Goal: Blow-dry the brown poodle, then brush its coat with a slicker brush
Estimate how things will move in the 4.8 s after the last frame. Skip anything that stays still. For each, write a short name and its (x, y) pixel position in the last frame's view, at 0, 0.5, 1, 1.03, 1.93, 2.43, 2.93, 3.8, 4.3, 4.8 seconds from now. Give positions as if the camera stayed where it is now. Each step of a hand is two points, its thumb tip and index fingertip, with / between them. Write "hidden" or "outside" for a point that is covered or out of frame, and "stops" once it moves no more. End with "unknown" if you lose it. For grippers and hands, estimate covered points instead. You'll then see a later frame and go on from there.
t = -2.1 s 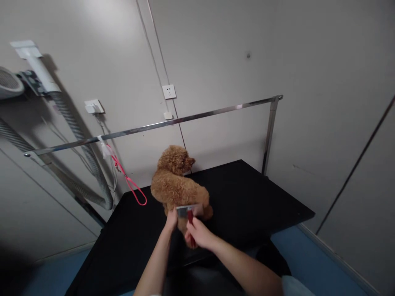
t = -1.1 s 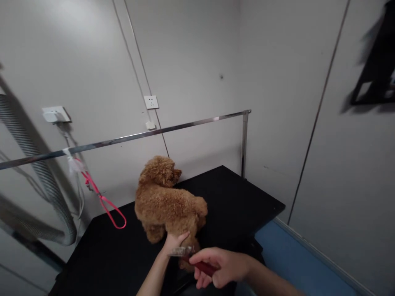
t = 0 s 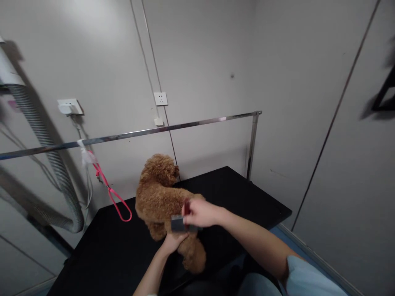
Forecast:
slicker brush with red handle: (185, 219) (185, 196) (185, 219) (186, 212) (171, 204) (158, 217) (171, 200) (165, 208) (155, 260) (156, 216)
left hand: (189, 231)/(185, 219) (190, 227)/(186, 215) (189, 228)/(184, 214) (189, 229)/(184, 215) (144, 220)/(141, 213) (135, 225)/(132, 217) (142, 208)/(137, 206) (143, 215)/(141, 211) (136, 219)/(139, 218) (128, 220)/(130, 216)
right hand: (186, 208)/(187, 207) (182, 201)/(183, 201) (186, 208)/(188, 206) (188, 204)/(188, 202) (172, 195)/(172, 195) (153, 192)/(154, 189) (173, 187)/(173, 187) (162, 228)/(155, 226) (145, 266)/(141, 272) (158, 242)/(154, 244)

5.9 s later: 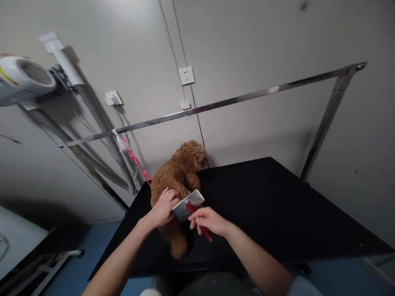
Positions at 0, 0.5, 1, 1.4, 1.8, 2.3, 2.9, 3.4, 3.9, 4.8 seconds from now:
slicker brush with red handle: (191, 210) (189, 240) (177, 221) (174, 216) (177, 231) (174, 263) (184, 263) (186, 223) (204, 236) (217, 194)
left hand: (175, 211)/(181, 207) (174, 219)/(177, 212) (151, 209)/(164, 201) (155, 208)/(163, 202) (159, 209)/(166, 207) unknown
right hand: (196, 231)/(191, 231) (191, 249)/(185, 250) (182, 243)/(177, 243) (174, 238)/(172, 237) (175, 252)/(175, 252) (175, 266)/(174, 269) (179, 262)/(178, 266) (184, 253)/(182, 251) (200, 235)/(199, 236) (215, 195)/(216, 196)

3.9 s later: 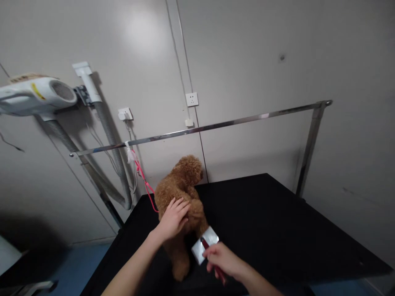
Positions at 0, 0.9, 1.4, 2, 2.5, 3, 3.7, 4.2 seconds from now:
slicker brush with red handle: (207, 247) (220, 202) (206, 203) (190, 219) (192, 207) (198, 199) (182, 229) (190, 209)
left hand: (185, 216)/(192, 205) (189, 221)/(195, 214) (181, 228)/(185, 210) (173, 211)/(177, 207) (163, 214)/(169, 208) (167, 218)/(170, 212) (171, 215)/(170, 219) (163, 213)/(169, 220)
right hand: (203, 246)/(201, 249) (219, 203)/(219, 205) (208, 201)/(208, 206) (196, 200)/(198, 206) (193, 199)/(194, 202) (199, 195)/(198, 201) (190, 203)/(194, 205) (191, 197)/(194, 200)

